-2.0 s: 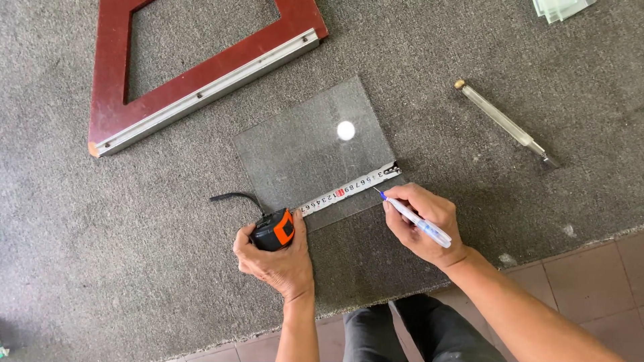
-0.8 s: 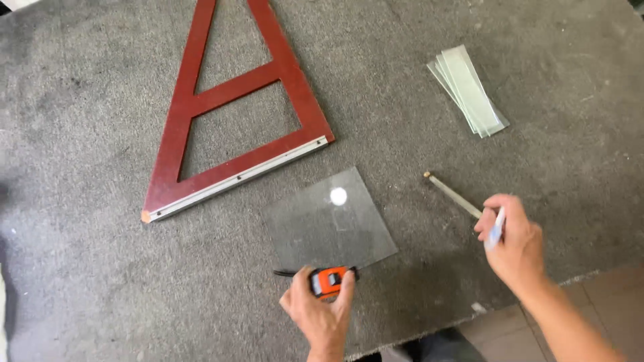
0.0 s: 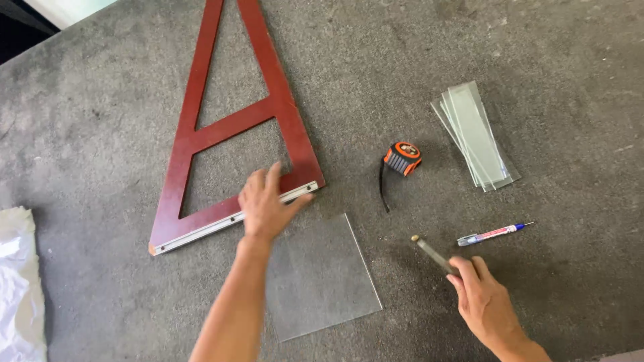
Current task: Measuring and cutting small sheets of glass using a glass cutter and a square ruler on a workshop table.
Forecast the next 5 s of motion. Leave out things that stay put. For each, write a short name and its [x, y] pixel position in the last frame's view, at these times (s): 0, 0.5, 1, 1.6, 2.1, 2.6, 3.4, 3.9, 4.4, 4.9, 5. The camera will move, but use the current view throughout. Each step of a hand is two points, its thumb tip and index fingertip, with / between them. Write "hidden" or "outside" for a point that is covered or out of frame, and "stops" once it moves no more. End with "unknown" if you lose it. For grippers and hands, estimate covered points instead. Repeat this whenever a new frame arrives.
brass-capped glass cutter: [443, 262] [443, 336] [400, 333] [395, 319] [416, 329] [416, 301] [336, 286] [322, 285] outside [455, 329] [451, 300]
red triangular square ruler: [233, 124] [246, 177] [262, 256] [259, 252] [260, 259] [252, 264] [245, 263] [243, 264] [238, 266] [265, 253] [263, 260]
left hand: [315, 201]/[281, 165] [294, 283]/[269, 249] outside/[287, 326] [327, 355]/[305, 316] [336, 360]/[311, 309] outside/[319, 305] outside/[321, 305] outside/[319, 306] outside/[317, 303] [321, 358]/[294, 311] outside/[292, 320]
right hand: [453, 277]/[458, 263] [436, 341]/[441, 331] [382, 342]/[380, 344] [377, 329]/[375, 332] [398, 334]/[394, 342] [409, 287]/[405, 276] [347, 255]/[353, 256] [341, 252]/[350, 255] [371, 324]/[380, 329] [446, 304]/[450, 302] [448, 286]/[456, 276]

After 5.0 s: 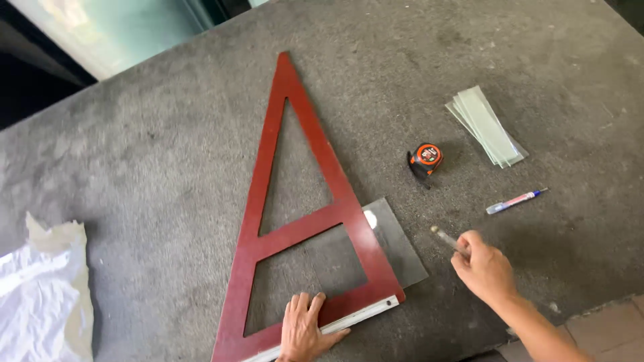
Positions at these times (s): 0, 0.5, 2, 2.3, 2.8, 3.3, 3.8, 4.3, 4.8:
orange and black tape measure: [426, 159] [426, 159] [426, 159] [426, 159] [426, 159] [426, 159] [406, 193] [367, 218] [331, 242]
white and blue marker pen: [514, 201] [514, 201] [514, 201] [514, 201] [514, 201] [496, 221] [536, 219] [499, 226] [463, 233]
brass-capped glass cutter: [456, 246] [434, 236] stops
red triangular square ruler: [298, 230] [270, 146] stops
clear glass sheet: [362, 255] [380, 255] [374, 266] [361, 266] [359, 259] stops
narrow glass strip: hidden hidden hidden [458, 197] [497, 128] [492, 131] [492, 131] hidden hidden
left hand: [342, 328]/[321, 290] [325, 227]/[318, 227] [385, 288]/[406, 304] [383, 284]/[408, 301] [411, 309]/[424, 327] [434, 191]/[394, 166] [416, 192]/[387, 188] unknown
right hand: [457, 256]/[464, 247] [427, 277]/[438, 253] [419, 293]/[432, 310] [456, 260]/[466, 280] [497, 168]/[509, 185] [504, 228]/[503, 215] [515, 227]/[509, 215] unknown

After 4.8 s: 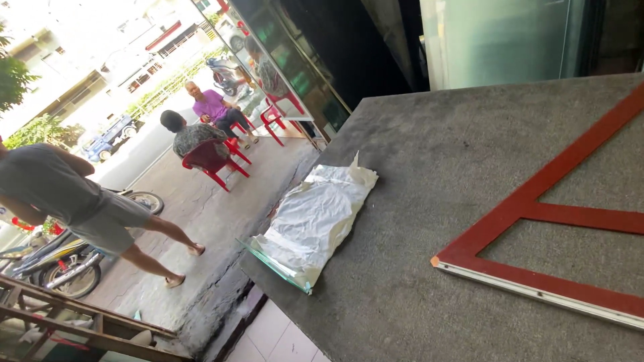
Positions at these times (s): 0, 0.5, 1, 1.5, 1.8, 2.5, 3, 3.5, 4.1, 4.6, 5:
orange and black tape measure: [591, 333] [521, 314] [546, 308] [550, 308] [549, 307] [549, 309] outside outside outside outside outside
left hand: [478, 307]/[459, 297] [532, 328]/[508, 313] [550, 327]/[524, 311] [558, 334]/[526, 309] [558, 335]/[523, 310] [558, 335]/[524, 312] outside outside outside outside [566, 345]/outside

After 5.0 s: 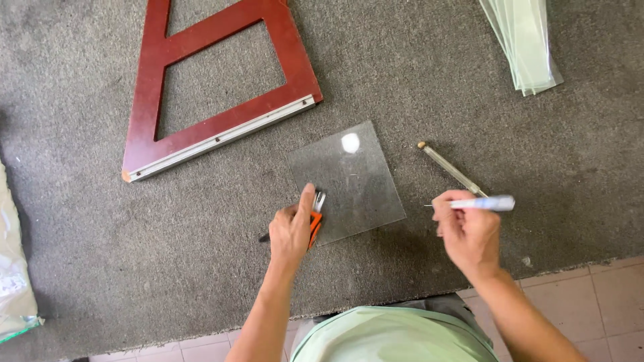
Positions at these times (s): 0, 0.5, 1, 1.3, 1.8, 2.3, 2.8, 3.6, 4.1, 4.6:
orange and black tape measure: [313, 223] [410, 115] [475, 91] stops
white and blue marker pen: [475, 203] [491, 146] [484, 149] stops
brass-capped glass cutter: [460, 175] [460, 175] [448, 174] [439, 218] [408, 239] [404, 224] [398, 226] [401, 228] [428, 188] [366, 176]
red triangular square ruler: [211, 31] [211, 31] [212, 28] [240, 95] [270, 168] [271, 162] [270, 162] [269, 163] [248, 169] [247, 170]
left hand: [315, 192]/[313, 220] [416, 91]/[387, 106] [274, 136]/[241, 104] [304, 204]/[282, 174] [325, 278]/[302, 244] [329, 265]/[309, 233] [330, 267]/[311, 232] [336, 265]/[320, 228] [352, 263]/[339, 210] [351, 268]/[340, 212]
right hand: [436, 202]/[438, 202] [477, 163]/[502, 171] [451, 189]/[461, 180] [440, 228]/[448, 223] [388, 250]/[386, 255] [386, 237]/[383, 247] [386, 241]/[382, 247] [393, 240]/[391, 250] [416, 184]/[408, 178] [351, 163]/[357, 161]

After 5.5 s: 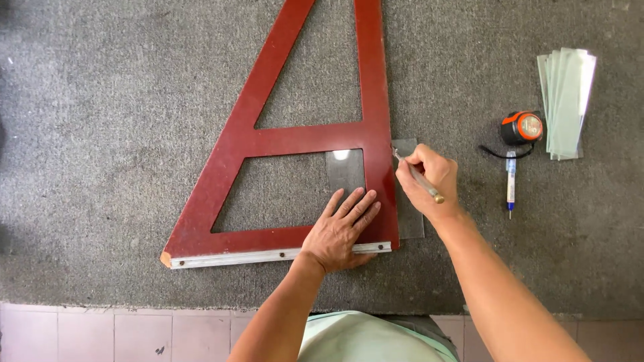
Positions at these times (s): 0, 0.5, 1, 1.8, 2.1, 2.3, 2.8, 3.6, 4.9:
orange and black tape measure: [522, 129] [522, 129] [522, 129] [522, 129] [522, 129] [522, 129] [522, 129] [522, 129] [429, 231]
white and blue marker pen: [510, 182] [510, 182] [510, 182] [510, 182] [510, 182] [510, 182] [510, 182] [510, 182] [483, 244]
brass-capped glass cutter: [419, 177] [442, 283] [443, 215] [467, 252] [462, 246] [478, 252] [608, 151] [573, 194] [583, 199]
red triangular square ruler: [305, 140] [303, 146] [233, 143] [212, 144] stops
clear glass sheet: [374, 190] [374, 190] [389, 191] [392, 199] [392, 200] [373, 199] [365, 196] [378, 199] [410, 199]
narrow glass strip: hidden hidden hidden hidden hidden [458, 190] [582, 96] [562, 109] [562, 109]
left hand: [371, 257]/[377, 202] [378, 262]/[369, 209] [293, 264]/[265, 237] [399, 222]/[413, 243] [399, 226]/[413, 246] [391, 224]/[407, 250] [395, 236]/[404, 255] [382, 204]/[348, 199] [428, 224]/[436, 218]
right hand: [403, 163]/[411, 169] [425, 263]/[432, 267] [417, 228]/[442, 216] [432, 227]/[441, 244] [429, 231]/[435, 247] [449, 228]/[449, 245] [570, 137]/[567, 156] [541, 184]/[556, 176] [441, 249]/[469, 231]

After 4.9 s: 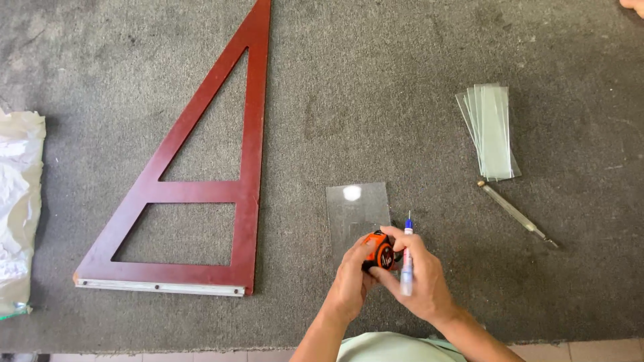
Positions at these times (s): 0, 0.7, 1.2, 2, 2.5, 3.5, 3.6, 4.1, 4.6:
orange and black tape measure: [378, 252] [295, 282] [296, 261] [295, 257] [295, 256] [295, 232] [296, 212] [296, 194] [296, 193]
white and blue marker pen: [408, 256] [448, 291] [448, 301] [405, 281] [404, 278] [438, 290] [438, 287] [404, 236] [394, 224]
left hand: [369, 244]/[385, 239] [322, 282]/[303, 269] [313, 260]/[296, 249] [313, 258]/[294, 248] [313, 257]/[293, 247] [314, 233]/[297, 224] [314, 216]/[296, 207] [312, 200]/[298, 190] [313, 201]/[297, 192]
right hand: [379, 266]/[400, 246] [411, 283]/[428, 281] [437, 282]/[434, 265] [383, 269]/[386, 266] [382, 268]/[385, 265] [410, 273]/[413, 265] [410, 272]/[413, 265] [382, 223]/[386, 219] [374, 210]/[380, 207]

